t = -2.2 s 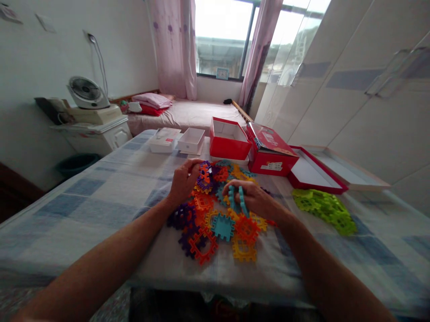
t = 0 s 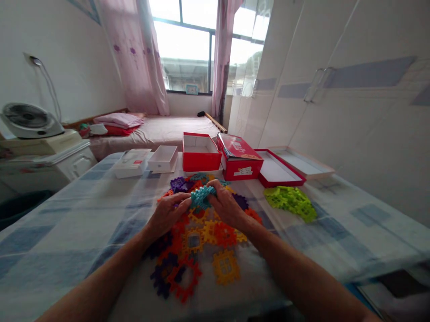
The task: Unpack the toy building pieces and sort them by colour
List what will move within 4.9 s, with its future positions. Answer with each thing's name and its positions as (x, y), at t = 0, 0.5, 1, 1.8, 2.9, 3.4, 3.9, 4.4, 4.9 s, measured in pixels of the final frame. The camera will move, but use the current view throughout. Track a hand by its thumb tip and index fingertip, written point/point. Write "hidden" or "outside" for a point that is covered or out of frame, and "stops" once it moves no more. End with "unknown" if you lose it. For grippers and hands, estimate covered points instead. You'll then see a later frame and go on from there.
stack of teal building pieces: (202, 196) (312, 176) (319, 196) stops
bunch of teal building pieces: hidden (216, 194) (216, 194) (216, 194) (226, 185) (224, 185) (224, 183) (195, 177) (204, 177)
left hand: (192, 201)/(197, 201) (163, 184)/(171, 184) (167, 186)/(174, 188) (170, 187)/(179, 192) stops
right hand: (209, 194)/(206, 192) (316, 176)/(315, 170) (325, 188)/(328, 184) (223, 184)/(218, 180) (230, 180)/(229, 182) (223, 187)/(229, 184) (224, 182)/(226, 184) (194, 178)/(198, 180) (209, 177)/(208, 175)

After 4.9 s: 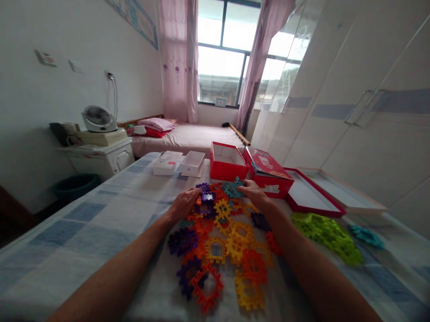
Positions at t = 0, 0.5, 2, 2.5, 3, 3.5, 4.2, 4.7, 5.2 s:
bunch of teal building pieces: (232, 188) (228, 188) (362, 229) stops
small teal building pieces: hidden hidden hidden hidden (236, 205) (243, 198) (237, 217) (233, 219) (231, 217)
left hand: (199, 192)/(204, 198) (199, 191)/(204, 197) (199, 192)/(202, 199) (199, 191)/(204, 198) (201, 192)/(206, 200) (203, 193)/(208, 199) (207, 199)/(209, 199) (206, 199)/(208, 199) (202, 194)/(204, 195)
right hand: (235, 188)/(234, 186) (228, 194)/(228, 192) (362, 221)/(357, 210) (228, 218)/(217, 203) (233, 205)/(235, 201) (246, 200)/(246, 191) (235, 222)/(232, 219) (233, 222)/(234, 221) (230, 217)/(231, 217)

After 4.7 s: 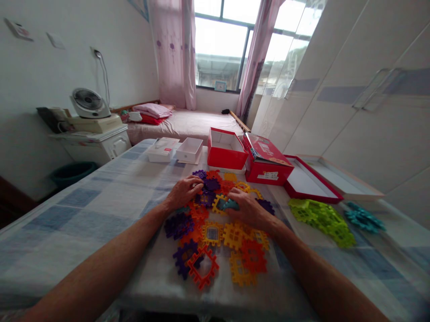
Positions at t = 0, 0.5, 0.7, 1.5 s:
left hand: (203, 185)/(205, 185) (198, 180)/(201, 181) (194, 178)/(197, 180) (200, 180)/(200, 179)

